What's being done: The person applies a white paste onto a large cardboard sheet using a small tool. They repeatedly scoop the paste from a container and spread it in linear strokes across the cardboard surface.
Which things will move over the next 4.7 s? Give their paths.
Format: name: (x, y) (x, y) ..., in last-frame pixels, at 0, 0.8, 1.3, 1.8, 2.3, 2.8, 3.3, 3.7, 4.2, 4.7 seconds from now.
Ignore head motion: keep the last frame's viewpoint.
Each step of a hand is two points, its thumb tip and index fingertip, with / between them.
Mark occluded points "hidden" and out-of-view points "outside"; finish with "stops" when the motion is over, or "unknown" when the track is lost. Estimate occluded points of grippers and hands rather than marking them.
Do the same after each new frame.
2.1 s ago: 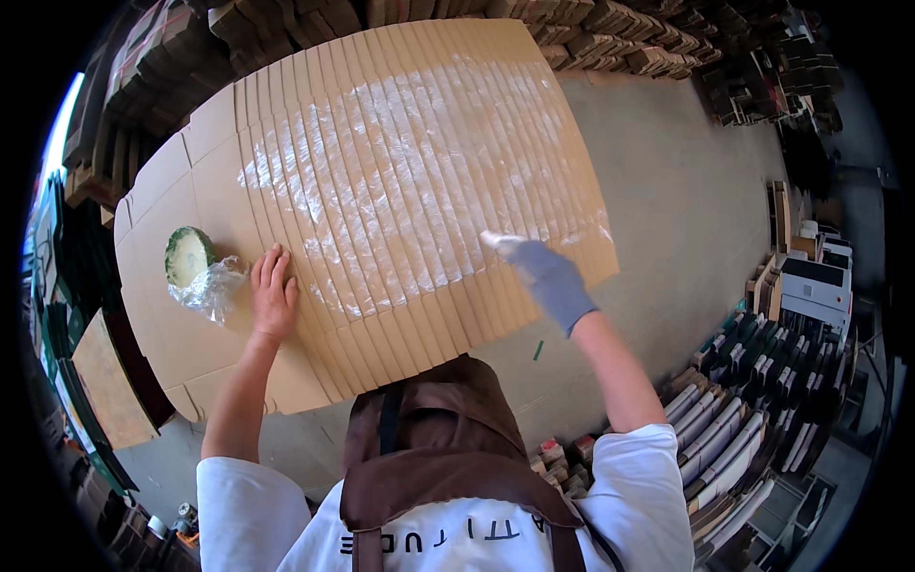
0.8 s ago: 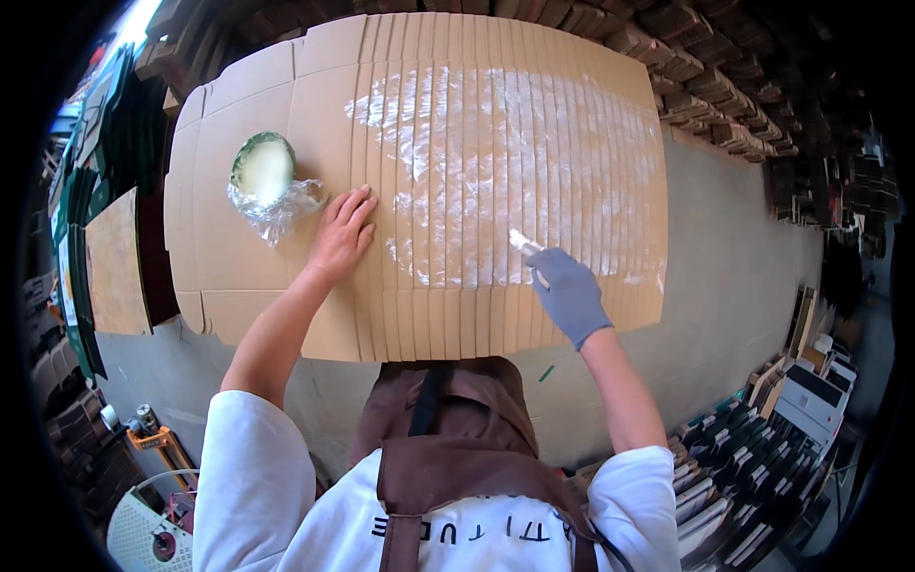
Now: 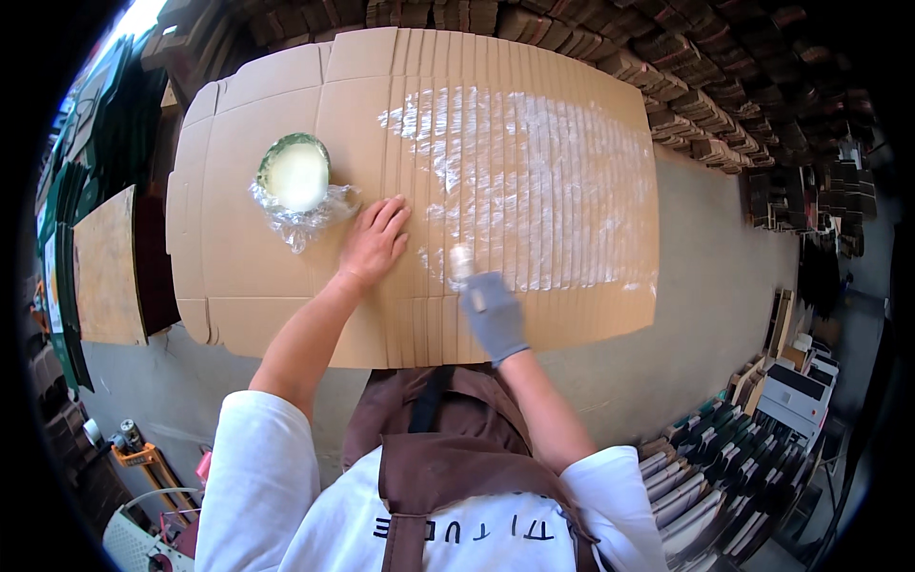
small wooden-handled paste brush: (467, 276) (483, 276) (531, 272) (575, 272) (514, 257) (532, 176) (316, 162) (299, 178) (345, 155) (439, 162)
left hand: (403, 235)/(406, 209) (406, 237)/(409, 210) (406, 235)/(409, 209) (403, 236)/(406, 209) (401, 238)/(404, 211) (406, 241)/(410, 214) (411, 245)/(412, 219) (425, 247)/(431, 229) (418, 244)/(422, 223) (387, 252)/(388, 231)
right hand: (471, 288)/(470, 282) (486, 283)/(489, 277) (525, 288)/(528, 282) (565, 287)/(568, 281) (510, 281)/(507, 273) (535, 194)/(531, 191) (317, 160)/(318, 152) (301, 184)/(302, 180) (361, 147)/(358, 144) (460, 162)/(457, 157)

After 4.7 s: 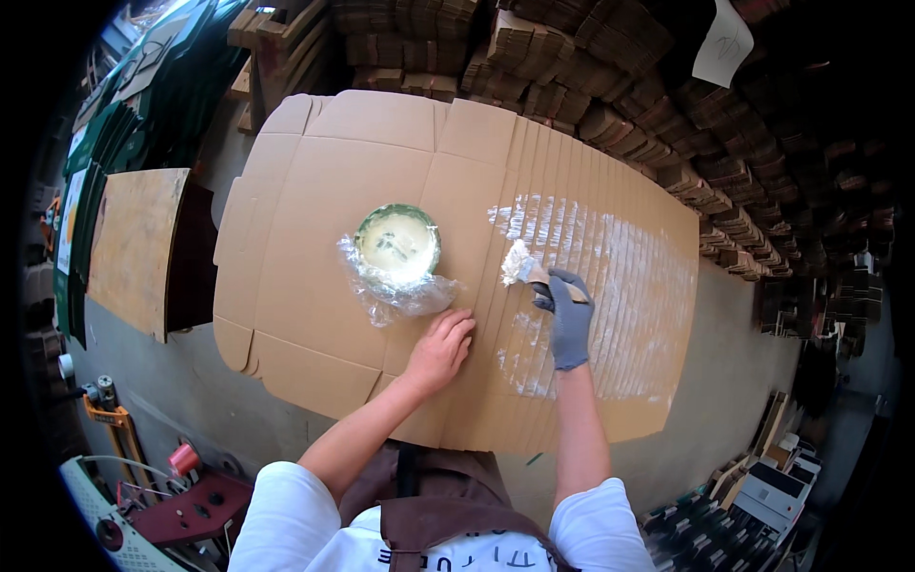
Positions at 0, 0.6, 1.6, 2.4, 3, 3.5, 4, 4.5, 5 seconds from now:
small wooden-handled paste brush: (535, 272) (550, 272) (519, 301) (507, 277) (501, 317) (484, 338) (472, 365) (463, 384) (470, 384)
left hand: (465, 343)/(472, 324) (442, 336)/(441, 318) (429, 325)/(429, 317) (432, 325)/(428, 307) stops
right hand: (555, 279)/(551, 271) (554, 274)/(554, 270) (538, 306)/(533, 298) (522, 281)/(517, 275) (505, 323)/(504, 315) (495, 346)/(496, 337) (482, 376)/(482, 366) (476, 396)/(474, 386) (477, 400)/(476, 389)

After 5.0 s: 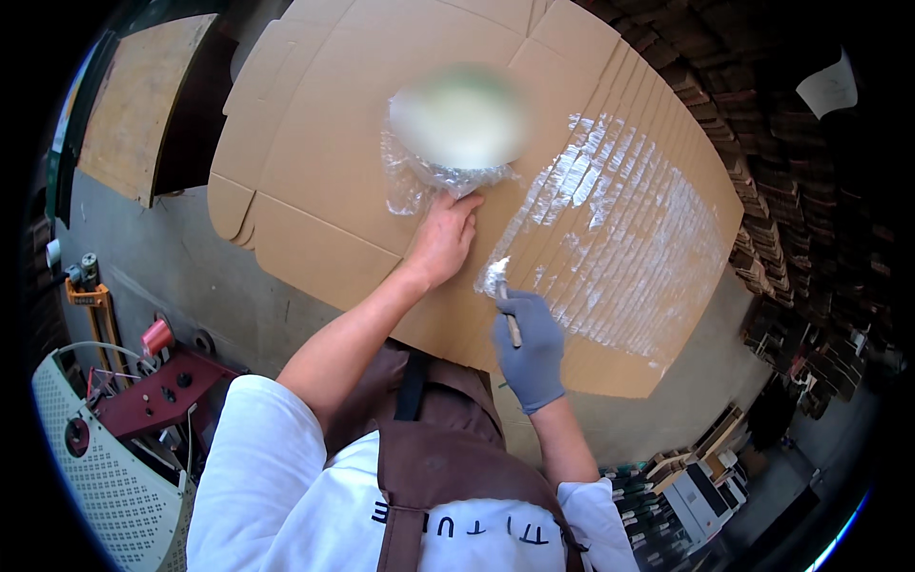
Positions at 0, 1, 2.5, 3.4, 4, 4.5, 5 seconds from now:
small wooden-handled paste brush: (503, 297) (574, 197) (610, 100) (617, 96) (601, 102) (573, 152) (547, 212)
right hand: (506, 317)/(510, 304) (575, 208)/(577, 199) (621, 98)/(619, 98) (625, 95)/(623, 94) (613, 105)/(614, 105) (582, 158)/(583, 154) (557, 224)/(560, 215)

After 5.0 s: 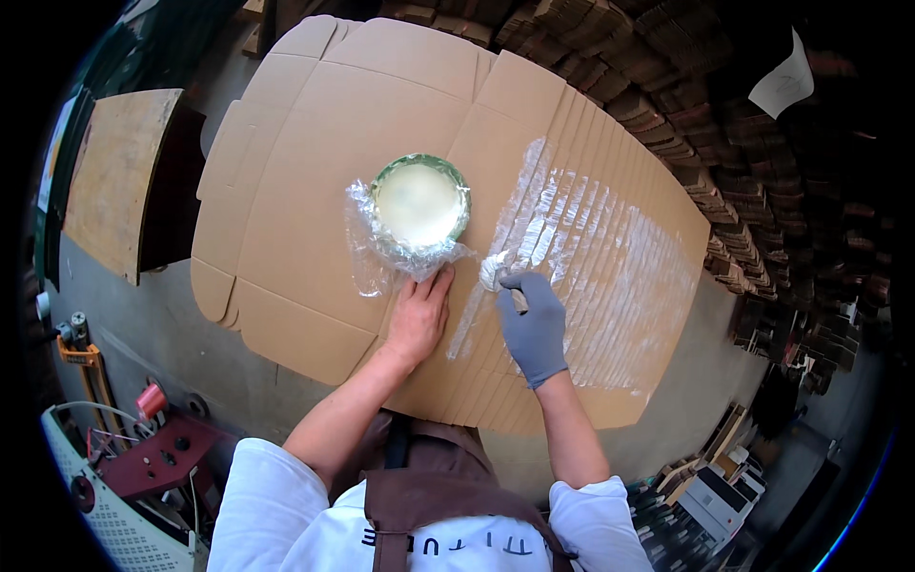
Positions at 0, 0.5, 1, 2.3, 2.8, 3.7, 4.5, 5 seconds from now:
small wooden-handled paste brush: (503, 279) (498, 295) (515, 255) (512, 318) (507, 306) (397, 381) (466, 370) (528, 372)
left hand: (441, 301)/(448, 270) (442, 301)/(448, 270) (445, 298)/(447, 270) (444, 294)/(446, 266) (439, 287)/(440, 259) (450, 273)/(451, 254) (438, 276)/(444, 255) (436, 276)/(442, 255)
right hand: (515, 290)/(516, 280) (504, 308)/(507, 297) (498, 293)/(502, 266) (511, 346)/(513, 325) (515, 329)/(522, 306) (358, 439)/(362, 428) (467, 392)/(477, 378) (504, 392)/(510, 375)

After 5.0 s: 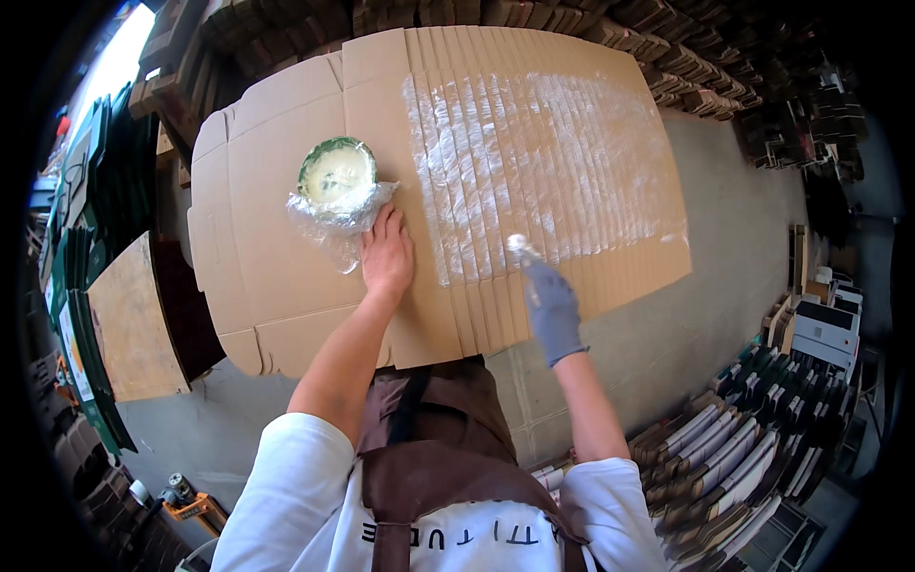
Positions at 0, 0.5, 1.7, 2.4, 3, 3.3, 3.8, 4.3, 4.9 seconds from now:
small wooden-handled paste brush: (528, 262) (523, 261) (492, 246) (491, 283) (571, 253) (592, 248) (565, 257) (557, 208) (542, 174)
left hand: (405, 231)/(400, 212) (405, 233)/(398, 212) (407, 234)/(402, 213) (405, 235)/(400, 213) (399, 234)/(395, 212) (400, 233)/(396, 212) (401, 235)/(396, 213) (399, 234)/(391, 211) (425, 231)/(415, 208)
right hand: (519, 293)/(512, 274) (536, 290)/(532, 271) (510, 266)/(499, 247) (505, 302)/(493, 288) (562, 280)/(554, 266) (588, 271)/(581, 260) (581, 281)/(574, 263) (564, 229)/(555, 214) (554, 178)/(553, 169)

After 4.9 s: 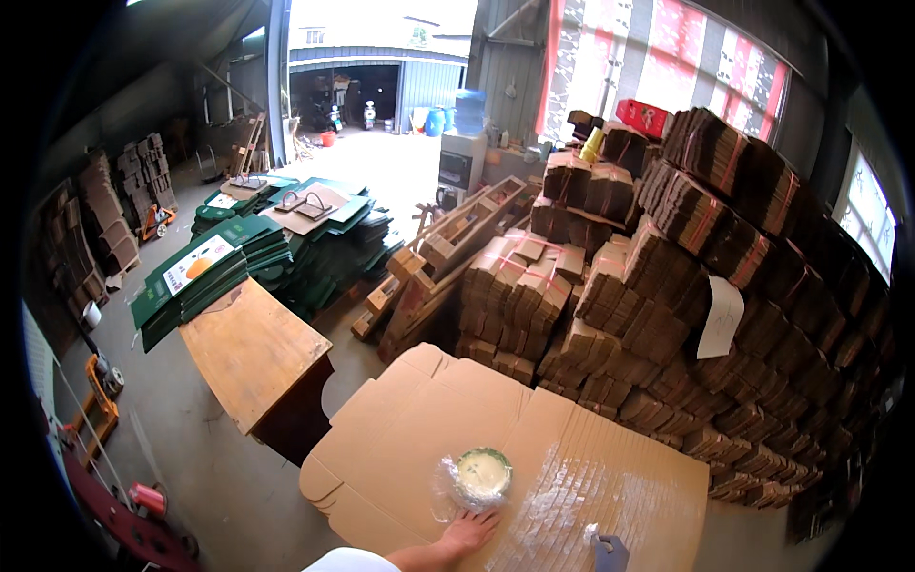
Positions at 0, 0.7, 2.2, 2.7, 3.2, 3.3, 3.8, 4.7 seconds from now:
small wooden-handled paste brush: (593, 538) (576, 538) (578, 524) (562, 502) (514, 485) (495, 481) (508, 479) (575, 458)
right hand: (600, 543)/(602, 537) (581, 544)/(585, 537) (565, 540)/(570, 530) (575, 510)/(572, 503) (522, 498)/(518, 481) (503, 498)/(496, 482) (517, 484)/(514, 477) (567, 479)/(570, 464)

